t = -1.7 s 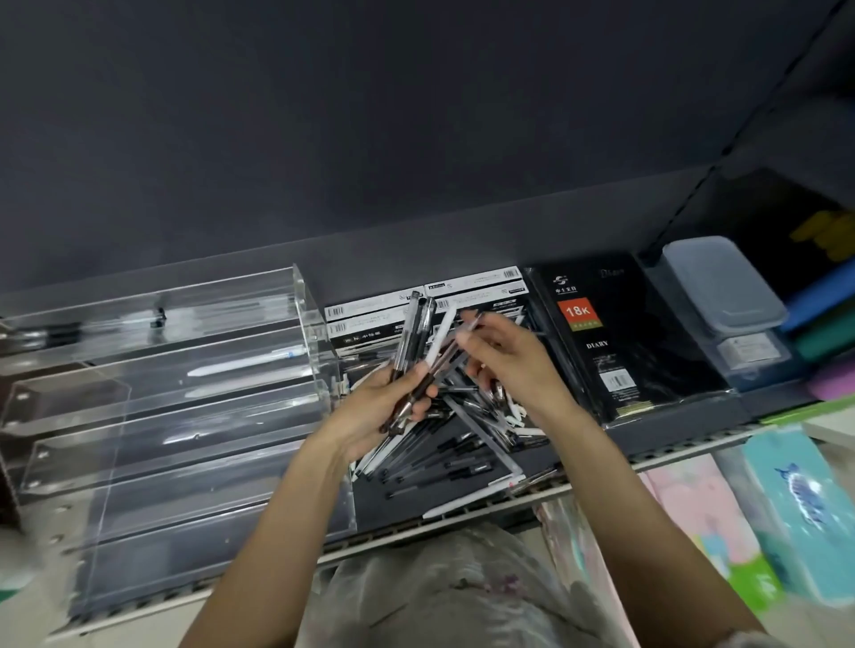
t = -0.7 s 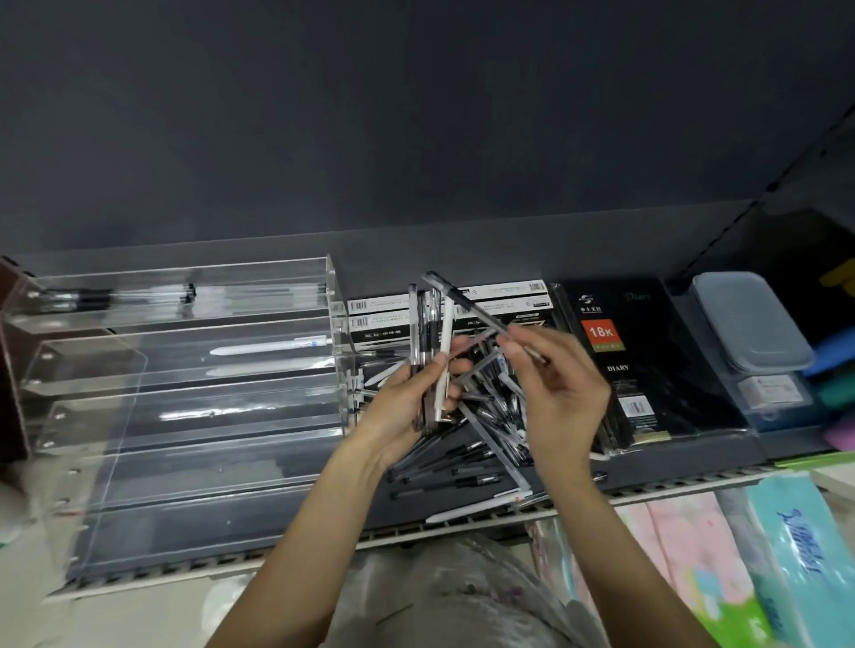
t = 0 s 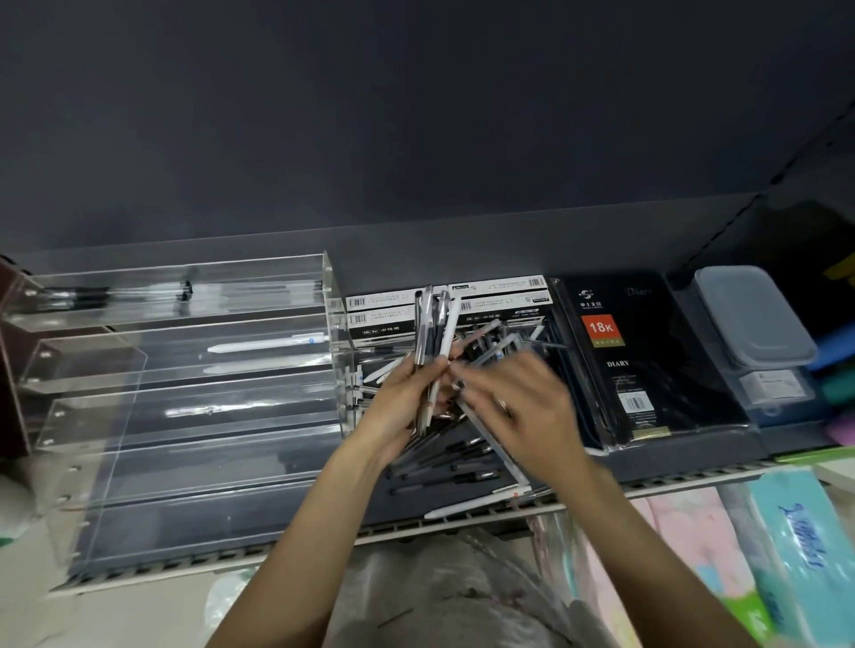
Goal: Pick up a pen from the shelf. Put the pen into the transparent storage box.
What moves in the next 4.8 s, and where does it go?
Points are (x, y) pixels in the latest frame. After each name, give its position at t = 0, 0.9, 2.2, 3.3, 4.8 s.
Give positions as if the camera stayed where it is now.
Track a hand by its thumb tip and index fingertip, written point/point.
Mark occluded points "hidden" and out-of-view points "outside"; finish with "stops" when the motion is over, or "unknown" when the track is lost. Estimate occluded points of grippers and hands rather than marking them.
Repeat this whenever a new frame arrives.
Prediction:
bunch of black gel pens: (427, 350) (446, 362) (314, 439) (123, 415) (27, 399)
white pen: (444, 351) (456, 367) (336, 414) (248, 344) (126, 350)
left hand: (447, 359)/(458, 357) (435, 329)/(486, 350) (339, 411)/(355, 387) (147, 394)/(166, 392) (66, 367)/(73, 363)
right hand: (460, 384)/(455, 351) (490, 372)/(502, 382) (401, 433)/(398, 435) (299, 333)/(313, 328) (132, 283)/(140, 274)

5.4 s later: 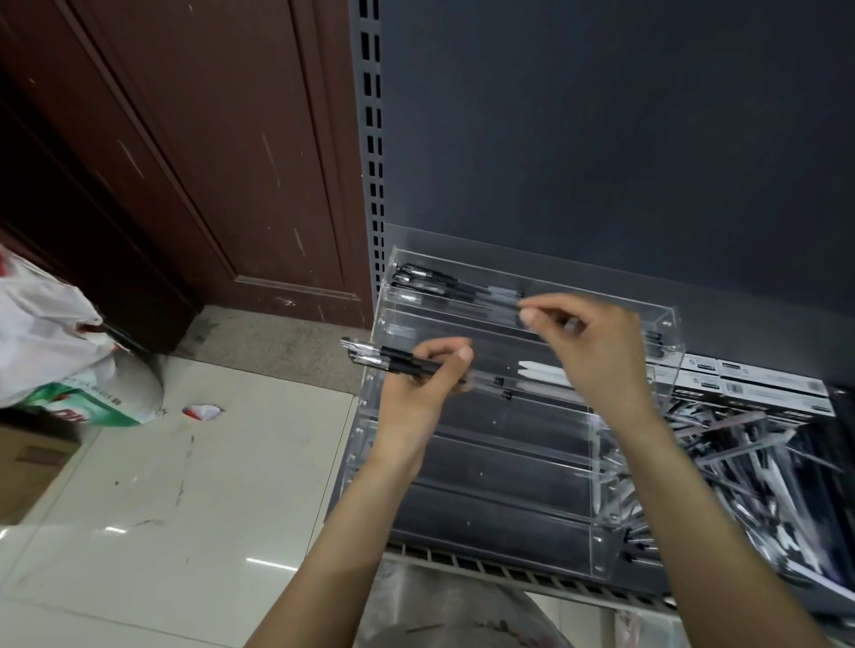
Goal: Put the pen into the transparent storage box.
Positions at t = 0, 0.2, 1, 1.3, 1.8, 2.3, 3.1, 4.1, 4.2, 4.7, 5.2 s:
black gel pen: hidden hidden hidden hidden (492, 292) (504, 261) (495, 270) (462, 278) (463, 281) (463, 281) hidden
black gel pen: hidden hidden hidden hidden (417, 382) (422, 383) (427, 364) (422, 339) (423, 344) (476, 344) (445, 366)
left hand: (467, 352)/(472, 343) (459, 357)/(463, 348) (462, 347)/(463, 338) (468, 342)/(467, 334) (446, 350)/(445, 354) (454, 356)/(453, 356) (458, 343)/(454, 317) (451, 318)/(445, 297) (451, 321)/(445, 303) (430, 354)/(420, 361) (416, 386)/(421, 356)
right hand: (521, 311)/(513, 306) (505, 293)/(501, 291) (469, 303)/(463, 284) (480, 372)/(479, 365) (549, 314)/(548, 312) (568, 265)/(561, 263) (550, 272)/(545, 271) (521, 291)/(487, 273) (516, 287)/(488, 266) (522, 350)/(516, 343) (469, 361)/(452, 356)

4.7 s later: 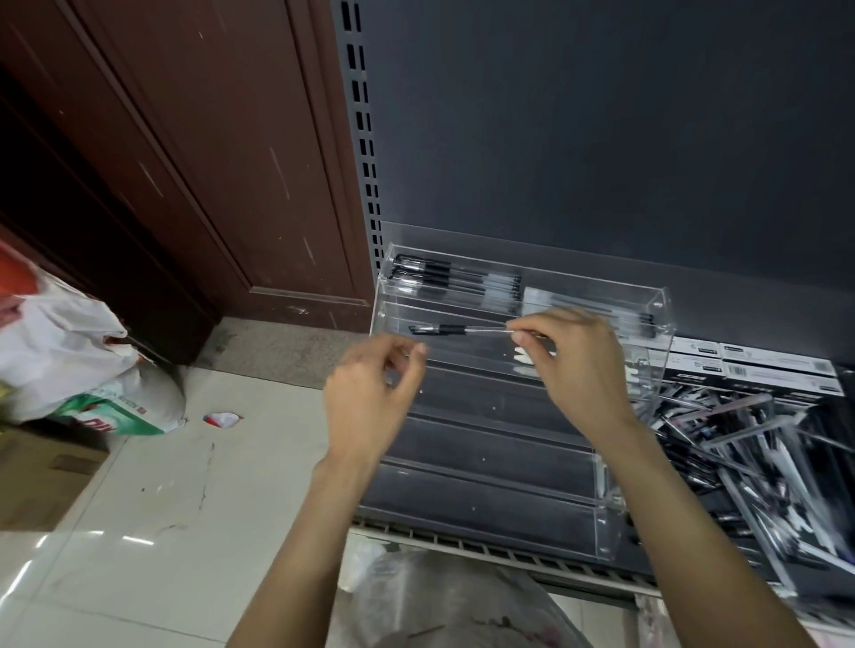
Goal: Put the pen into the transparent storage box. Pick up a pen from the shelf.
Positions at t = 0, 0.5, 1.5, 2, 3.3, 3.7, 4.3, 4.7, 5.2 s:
black gel pen: (470, 330) (443, 354) hidden hidden hidden hidden hidden hidden hidden
bunch of black gel pens: hidden hidden hidden hidden (663, 451) (713, 441) (810, 461) (821, 460) (804, 426)
left hand: (424, 338)/(416, 348) (416, 375)/(420, 346) (733, 536)/(737, 490) (680, 495)/(669, 450) (667, 468)/(664, 437) (735, 456)/(720, 451) (838, 469)/(854, 460) (839, 470)/outside (832, 433)/outside
right hand: (514, 334)/(508, 328) (464, 348)/(450, 344) (764, 587)/(767, 553) (733, 560)/(726, 522) (727, 530)/(726, 498) (769, 492)/(760, 467) (837, 444)/(841, 420) outside (838, 478)/(820, 475)

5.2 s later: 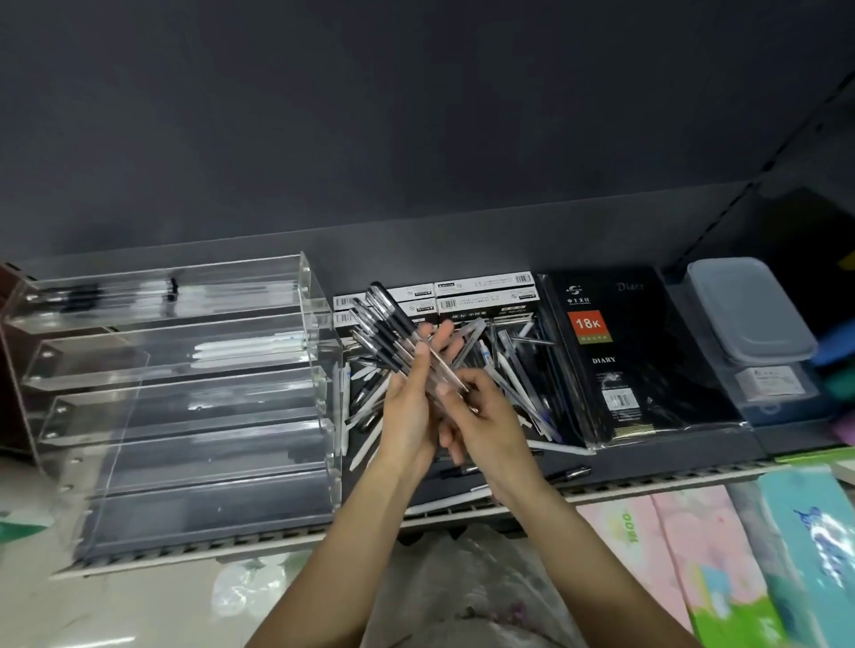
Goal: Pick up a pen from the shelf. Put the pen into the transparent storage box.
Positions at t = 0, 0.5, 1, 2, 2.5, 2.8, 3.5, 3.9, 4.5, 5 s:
bunch of black gel pens: (407, 345) (334, 448) (125, 520) (27, 480) (40, 430) (28, 427) (43, 431) (36, 430) (38, 414) hidden
black gel pen: hidden hidden (135, 461) (51, 375) (46, 366) hidden hidden hidden hidden hidden
black gel pen: hidden hidden hidden hidden (80, 354) (87, 363) (55, 368) hidden hidden hidden
black gel pen: hidden hidden hidden hidden hidden hidden (95, 343) (101, 351) (48, 357) hidden
left hand: (428, 343)/(452, 324) (332, 436)/(340, 422) (113, 503)/(129, 487) (14, 457)/(34, 440) (27, 407)/(45, 396) (16, 404)/(31, 393) (35, 405)/(42, 393) (33, 404)/(35, 399) (37, 390)/(43, 394) (25, 400)/(52, 405)
right hand: (439, 382)/(438, 382) (378, 428)/(370, 433) (190, 463)/(171, 476) (89, 373)/(75, 363) (118, 351)/(103, 348) (109, 354)/(102, 356) (128, 337)/(125, 338) (142, 346)/(122, 339) (74, 397)/(75, 394) (188, 371)/(169, 366)

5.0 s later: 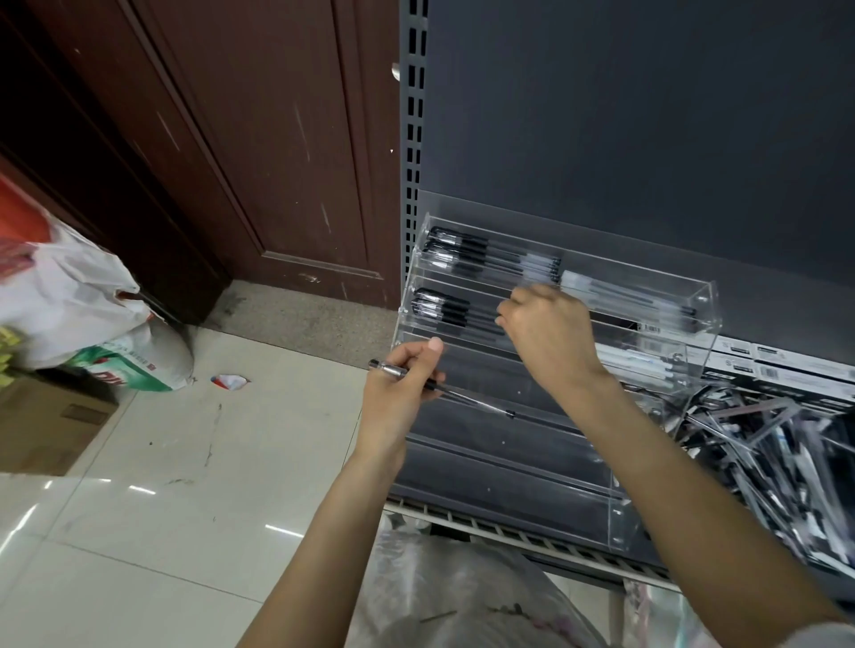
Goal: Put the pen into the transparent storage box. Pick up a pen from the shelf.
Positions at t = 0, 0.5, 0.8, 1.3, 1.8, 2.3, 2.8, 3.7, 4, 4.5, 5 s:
black gel pen: (444, 389) (479, 345) (495, 316) (492, 320) (492, 320) hidden hidden hidden hidden hidden hidden
bunch of black gel pens: hidden hidden hidden hidden hidden hidden (699, 508) (777, 470) (836, 473) (844, 480) (841, 500)
white pen: hidden hidden hidden hidden hidden hidden hidden (778, 482) (841, 482) outside outside
left hand: (436, 340)/(446, 351) (467, 317)/(471, 316) (465, 320)/(467, 295) (491, 326)/(494, 306) (789, 568)/(793, 521) (727, 585)/(724, 516) (713, 544)/(710, 496) (817, 476)/(802, 484) outside outside outside
right hand: (516, 350)/(518, 344) (521, 351)/(517, 338) (519, 326)/(519, 319) (580, 345)/(571, 327) (776, 590)/(777, 549) (770, 586)/(761, 536) (754, 544)/(743, 523) (802, 514)/(793, 497) outside outside outside/(841, 405)

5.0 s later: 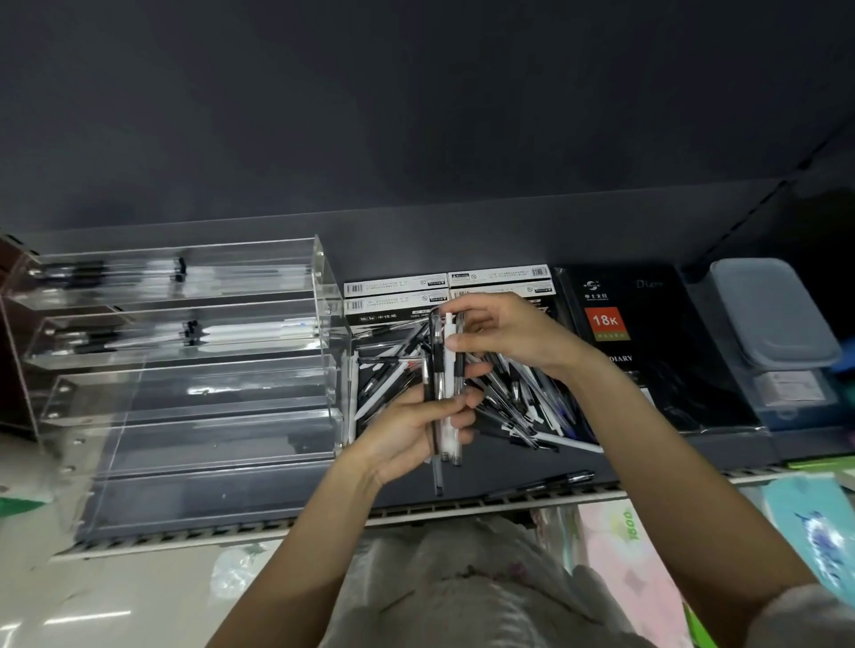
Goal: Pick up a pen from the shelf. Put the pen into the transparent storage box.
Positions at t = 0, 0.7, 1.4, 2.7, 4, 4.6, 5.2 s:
bunch of black gel pens: (440, 394) (423, 389) (415, 390) (117, 406) (78, 406) (41, 409) (51, 415)
white pen: (450, 378) (437, 343) (451, 369) (85, 341) outside stops
black gel pen: hidden hidden hidden hidden (82, 328) (61, 337) hidden
left hand: (471, 405)/(494, 374) (442, 358)/(457, 343) (459, 382)/(477, 364) (131, 382)/(145, 381) (100, 372)/(101, 370) (70, 370)/(76, 374) (65, 371)/(70, 386)
right hand: (444, 343)/(432, 309) (479, 371)/(488, 370) (469, 396)/(465, 384) (275, 333)/(261, 320) (138, 322)/(135, 318) (64, 385)/(74, 374) (118, 319)/(120, 316)

